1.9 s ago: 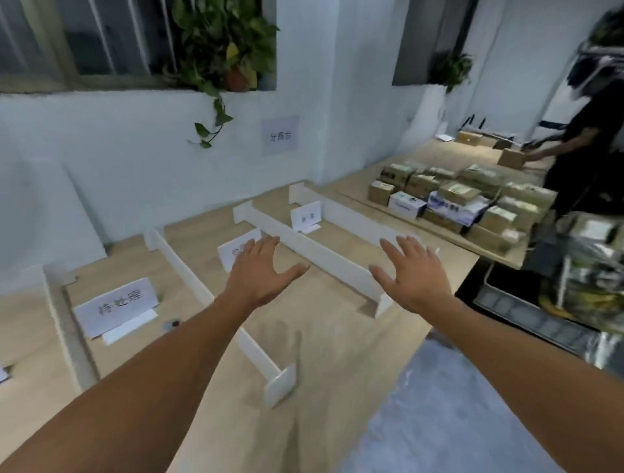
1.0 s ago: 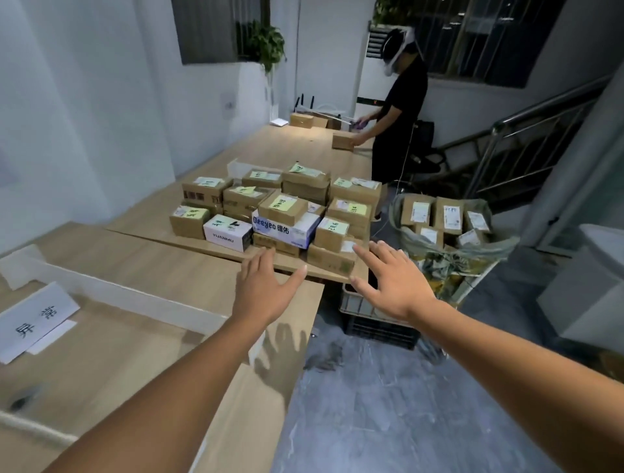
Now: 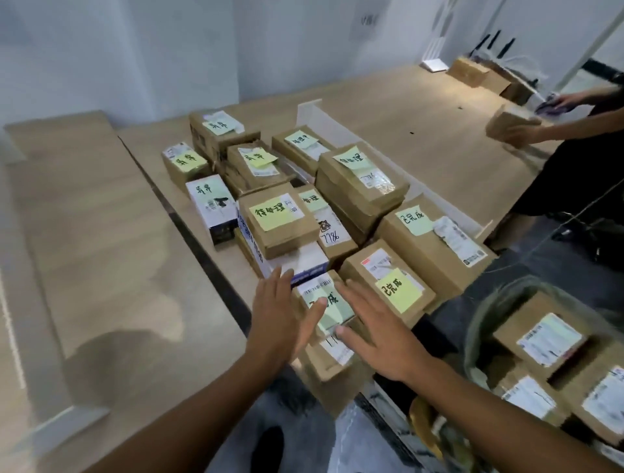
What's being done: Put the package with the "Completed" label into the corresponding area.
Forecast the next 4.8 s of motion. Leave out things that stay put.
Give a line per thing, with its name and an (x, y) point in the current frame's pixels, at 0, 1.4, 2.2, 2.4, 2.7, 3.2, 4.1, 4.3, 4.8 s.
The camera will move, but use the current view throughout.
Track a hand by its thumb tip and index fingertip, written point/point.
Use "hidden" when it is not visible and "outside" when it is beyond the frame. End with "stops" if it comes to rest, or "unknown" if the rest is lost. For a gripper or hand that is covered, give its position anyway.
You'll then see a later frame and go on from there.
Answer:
small cardboard box with green Completed note: (325, 302) outside hidden hidden hidden hidden hidden hidden hidden

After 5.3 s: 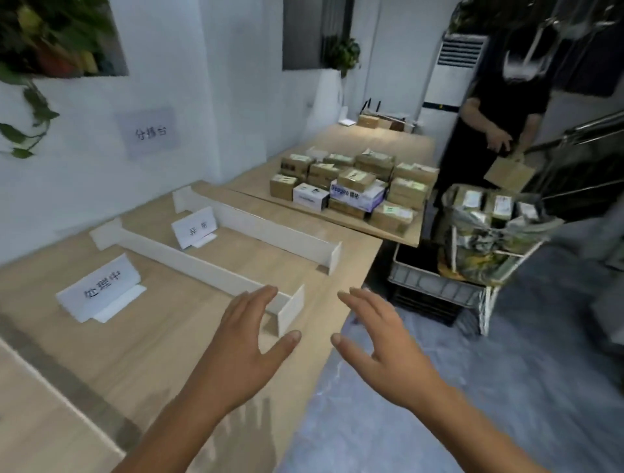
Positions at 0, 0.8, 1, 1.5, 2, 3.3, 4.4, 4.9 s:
medium cardboard box with yellow Completed note: (409, 190) (409, 190) (409, 190) (409, 190) (409, 188) (425, 173) hidden hidden
left hand: (294, 331)/(276, 283) (435, 188)/(422, 173) (444, 178)/(428, 168) (430, 180)/(409, 174) (429, 189)/(406, 179) (447, 192)/(439, 164) unknown
right hand: (337, 335)/(340, 290) (458, 192)/(457, 179) (467, 185)/(463, 172) (435, 178)/(427, 173) (422, 187)/(414, 179) (442, 193)/(421, 155) unknown

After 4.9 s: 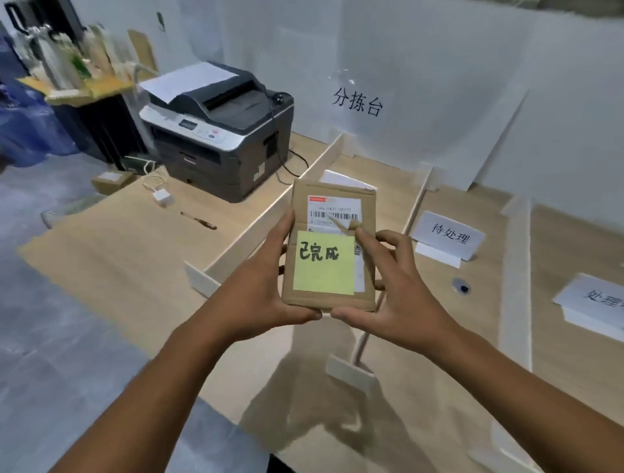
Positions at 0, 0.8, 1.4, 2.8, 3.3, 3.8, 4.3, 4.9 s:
medium cardboard box with yellow Completed note: (331, 246) (344, 231) stops
left hand: (326, 315)/(295, 202) (333, 249)/(338, 218) (383, 232)/(398, 193) unknown
right hand: (335, 315)/(359, 224) (335, 245)/(353, 211) (403, 223)/(431, 208) unknown

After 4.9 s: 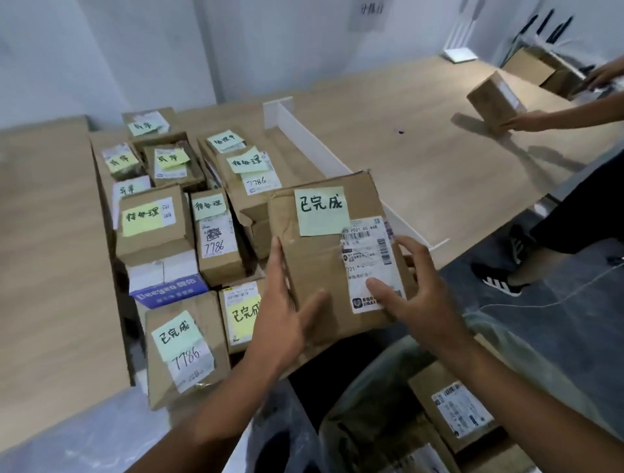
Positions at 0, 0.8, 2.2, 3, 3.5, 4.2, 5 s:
large cardboard box with green Completed note and shipping label: (339, 256) hidden hidden hidden outside outside outside

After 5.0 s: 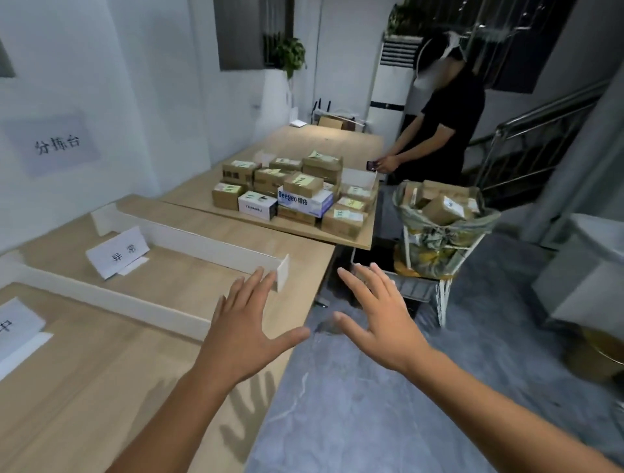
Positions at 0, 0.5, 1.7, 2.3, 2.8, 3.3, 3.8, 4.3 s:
cardboard box with green Completed note marked 7786: (344, 221) (344, 221) (347, 212) (352, 198) (345, 214) (250, 386) hidden hidden
left hand: (304, 328)/(269, 264) (356, 210)/(329, 191) (353, 218)/(340, 218) (361, 202)/(344, 206) (364, 222)/(351, 221) (293, 390)/(250, 464) unknown
right hand: (337, 312)/(342, 267) (373, 213)/(375, 194) (357, 212)/(351, 205) (361, 201)/(349, 190) (352, 221)/(338, 199) (264, 353)/(219, 340) unknown

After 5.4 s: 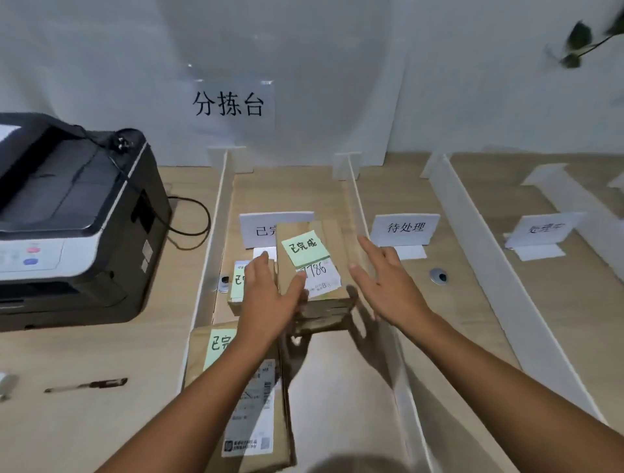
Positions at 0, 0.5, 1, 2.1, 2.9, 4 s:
left hand: (302, 271)/(270, 250) outside unknown
right hand: (353, 261)/(361, 232) outside unknown

